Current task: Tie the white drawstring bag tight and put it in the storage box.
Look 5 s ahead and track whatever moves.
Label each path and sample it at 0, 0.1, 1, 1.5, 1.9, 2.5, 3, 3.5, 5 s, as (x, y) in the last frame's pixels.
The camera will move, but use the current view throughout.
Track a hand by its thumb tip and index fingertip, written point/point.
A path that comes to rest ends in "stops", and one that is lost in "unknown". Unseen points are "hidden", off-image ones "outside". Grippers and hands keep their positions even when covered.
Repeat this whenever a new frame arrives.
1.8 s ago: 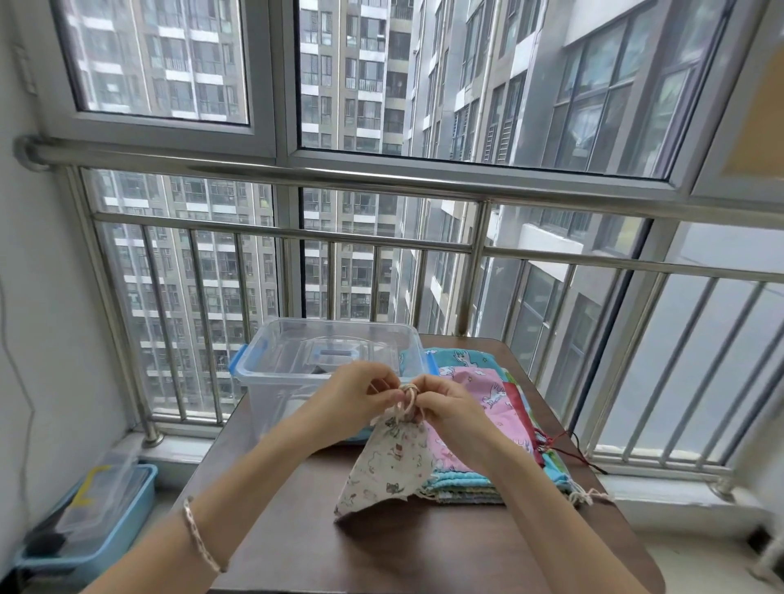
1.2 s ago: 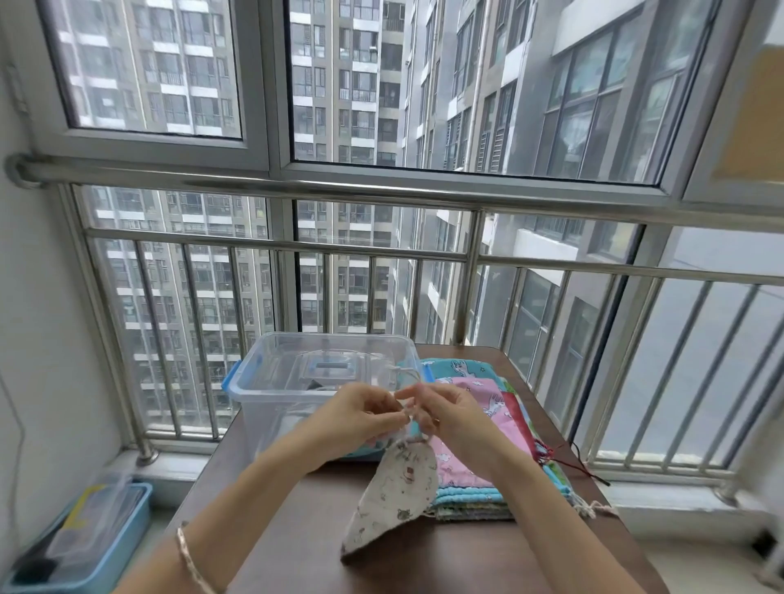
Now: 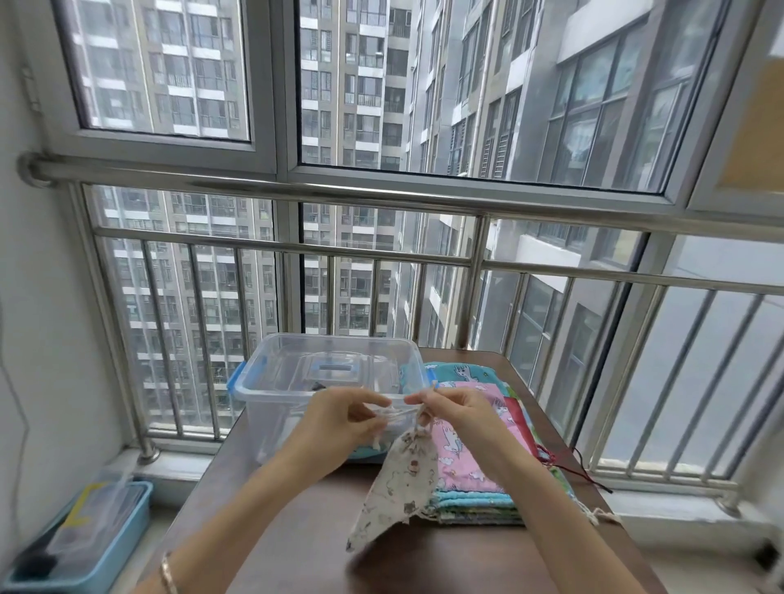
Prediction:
white patterned drawstring bag: (401, 485) (399, 484) (399, 496) (398, 492) (398, 492) (400, 485) (408, 501) (406, 498) (406, 522)
left hand: (386, 423)/(393, 407) (369, 428)/(384, 417) (403, 426)/(397, 436) (401, 417)/(400, 429) (408, 421)/(408, 432) (390, 427)/(392, 434) (409, 439)/(410, 438) (419, 437)/(418, 420) (399, 459)/(394, 419)
right hand: (417, 393)/(402, 405) (419, 395)/(407, 405) (405, 427)/(401, 431) (401, 423)/(414, 408) (408, 423)/(416, 428) (428, 425)/(431, 428) (404, 432)/(429, 459) (411, 440)/(406, 438) (405, 456)/(391, 454)

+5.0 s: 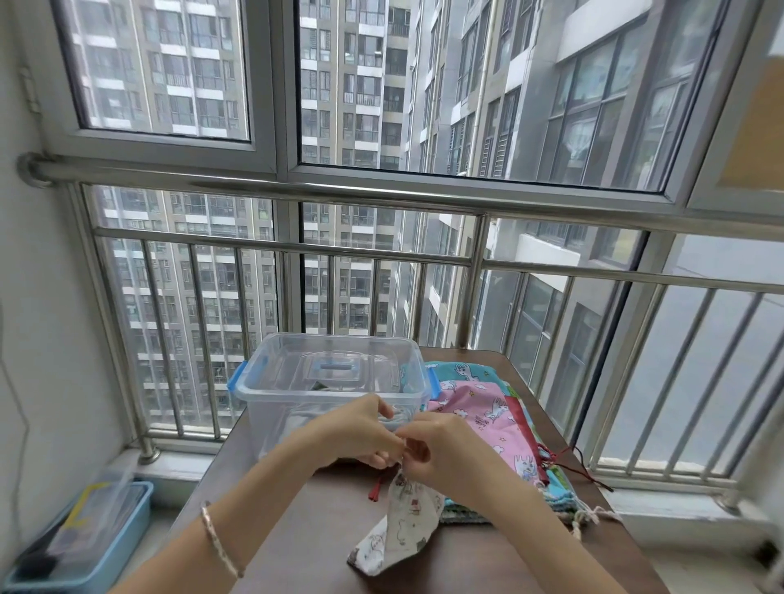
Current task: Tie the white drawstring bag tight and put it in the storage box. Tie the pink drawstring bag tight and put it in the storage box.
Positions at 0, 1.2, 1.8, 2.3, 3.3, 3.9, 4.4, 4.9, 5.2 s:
white patterned drawstring bag: (408, 521) (401, 494) (408, 502) (399, 379) (350, 402) (353, 403) (355, 434) stops
pink unicorn drawstring bag: (492, 429) (492, 429) (492, 429) (492, 429) (492, 429) (492, 429) (492, 429) (492, 429) (560, 461)
left hand: (401, 458)/(395, 418) (408, 427)/(411, 438) (391, 435)/(390, 447) (362, 420)/(371, 404) (332, 387)/(347, 386) (332, 393)/(326, 393) (365, 351)/(367, 362) (480, 428)/(483, 425) (456, 482)/(458, 461)
right hand: (406, 455)/(393, 453) (405, 427)/(403, 428) (426, 440)/(427, 438) (414, 312)/(417, 306) (376, 392)/(374, 392) (370, 397)/(377, 403) (376, 345)/(377, 361) (510, 423)/(510, 435) (539, 502)/(526, 486)

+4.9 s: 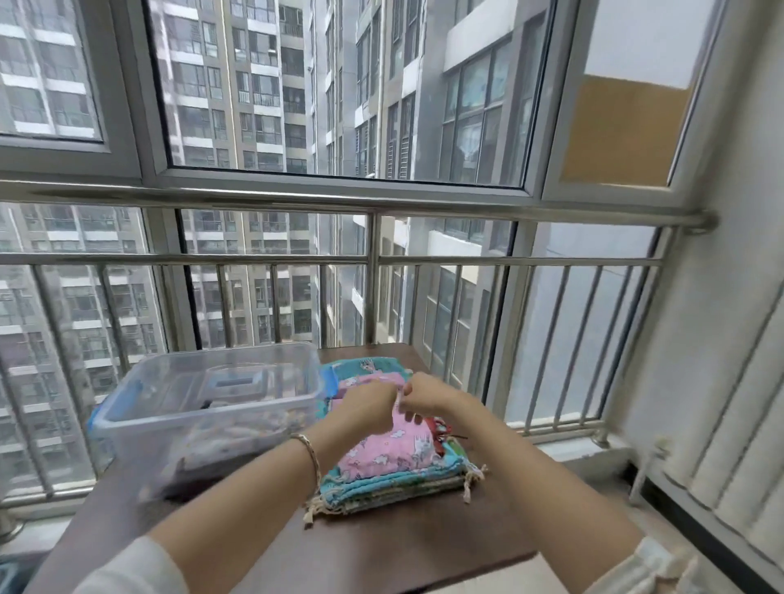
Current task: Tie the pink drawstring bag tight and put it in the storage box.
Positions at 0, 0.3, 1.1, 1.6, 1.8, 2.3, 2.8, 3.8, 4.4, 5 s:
pink unicorn drawstring bag: (390, 441) (379, 415) (402, 382) (310, 404) (308, 412) (311, 423) (312, 429) (302, 419) (283, 448) (284, 449)
left hand: (378, 416)/(382, 414) (361, 473)/(363, 452) (342, 314)/(338, 339) (264, 337)/(263, 365) (248, 359)/(250, 378) (170, 319)/(176, 340) (255, 269)/(285, 272) (287, 326)/(292, 345) (271, 323)/(276, 343) (278, 334)/(282, 351)
right hand: (406, 407)/(407, 418) (437, 473)/(427, 461) (433, 289)/(422, 288) (363, 334)/(383, 355) (350, 342)/(391, 359) (413, 321)/(420, 354) (315, 338)/(297, 328) (291, 341)/(274, 329) (276, 356)/(266, 340) (275, 360)/(264, 336)

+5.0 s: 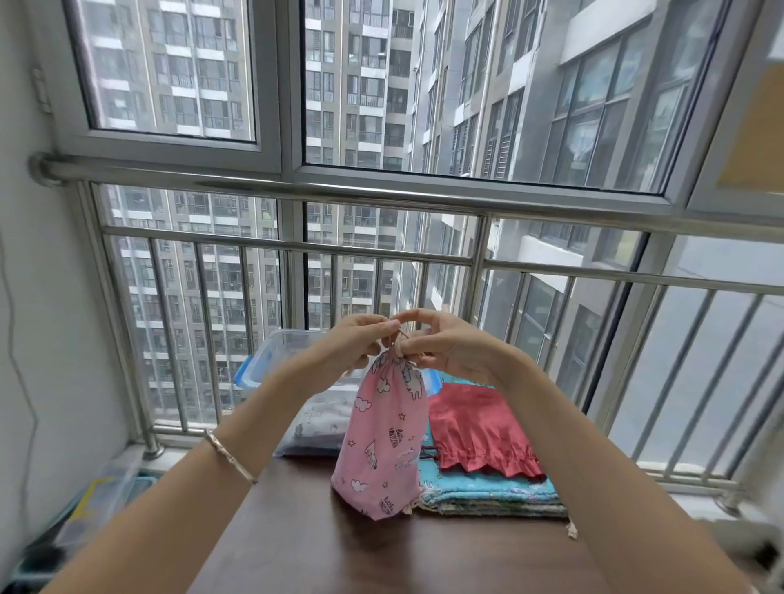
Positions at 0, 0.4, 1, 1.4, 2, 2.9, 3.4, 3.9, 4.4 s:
pink unicorn drawstring bag: (386, 436) (387, 435) (386, 431) (384, 431) (391, 437) (390, 447) stops
left hand: (402, 327)/(404, 343) (404, 329)/(407, 344) (355, 324)/(370, 338) (342, 334)/(357, 336) (364, 331)/(379, 341) (403, 357)/(407, 325) (332, 370)/(353, 359) (417, 377)/(416, 377) (399, 375)/(413, 381)
right hand: (397, 351)/(386, 327) (429, 299)/(412, 313) (486, 285)/(443, 310) (501, 302)/(495, 321) (442, 332)/(427, 319) (401, 333)/(401, 359) (404, 330)/(391, 344) (401, 334)/(393, 350) (405, 333)/(395, 354)

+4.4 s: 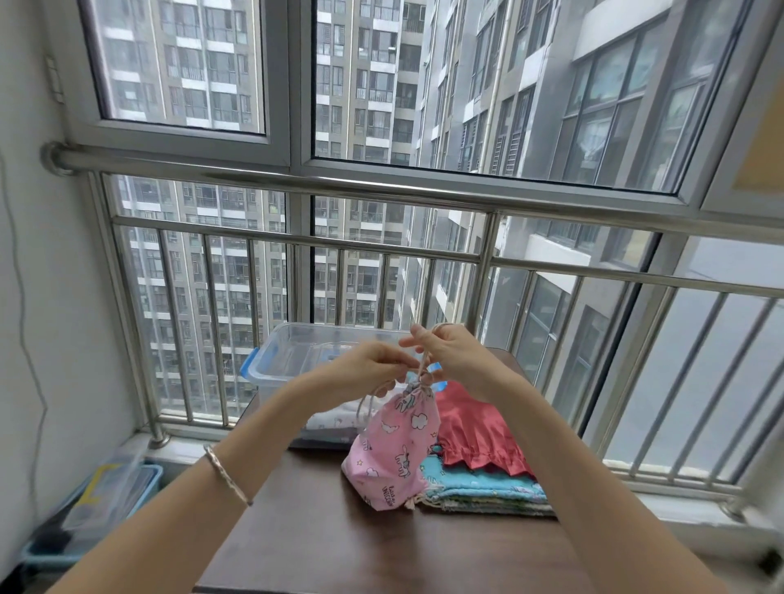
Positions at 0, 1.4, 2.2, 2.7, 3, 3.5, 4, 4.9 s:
left hand: (405, 371)/(419, 377) (420, 356)/(408, 379) (418, 346)/(421, 361) (419, 355)/(424, 371) (421, 355)/(424, 374) (414, 363)/(408, 374) (409, 349)/(405, 351) (422, 353)/(437, 344)
right hand: (412, 328)/(402, 350) (415, 362)/(409, 361) (423, 356)/(417, 360) (418, 357)/(424, 355) (416, 354)/(416, 357) (436, 352)/(433, 369) (422, 363)/(420, 373) (410, 371)/(425, 380)

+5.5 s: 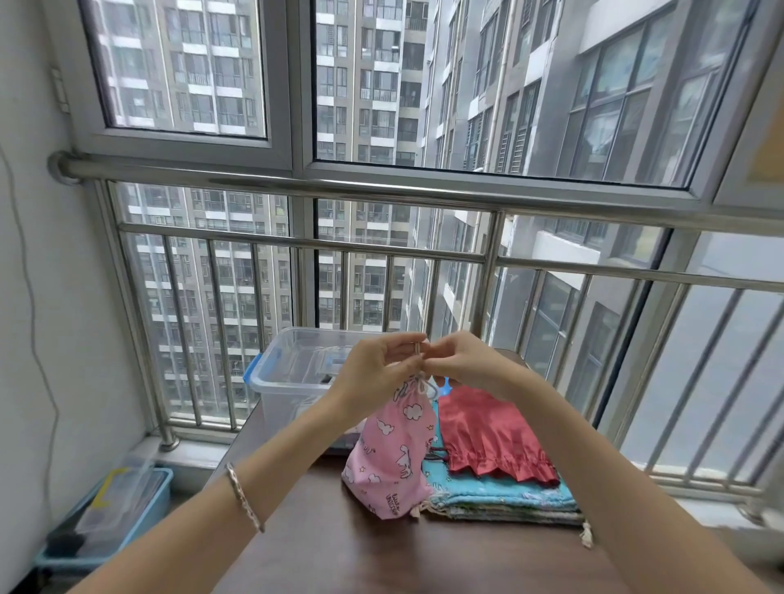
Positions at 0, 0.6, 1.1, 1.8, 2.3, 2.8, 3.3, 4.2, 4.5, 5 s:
pink unicorn drawstring bag: (393, 452) (394, 458) (390, 456) (395, 456) (393, 452) (408, 293) (364, 320) (336, 395) (364, 407) (364, 407)
left hand: (422, 361)/(424, 334) (424, 375)/(420, 346) (415, 361)/(411, 373) (415, 367)/(415, 366) (405, 343)/(404, 358) (393, 358)/(401, 351) (329, 306)/(316, 314) (340, 383)/(322, 385) (419, 351)/(419, 361) (469, 457)/(469, 446)
right hand: (415, 367)/(417, 379) (423, 375)/(415, 366) (414, 368)/(414, 370) (431, 364)/(429, 372) (399, 374)/(400, 363) (452, 213)/(456, 196) (433, 312)/(437, 303) (389, 382)/(390, 387) (437, 346)/(427, 358) (550, 471)/(533, 466)

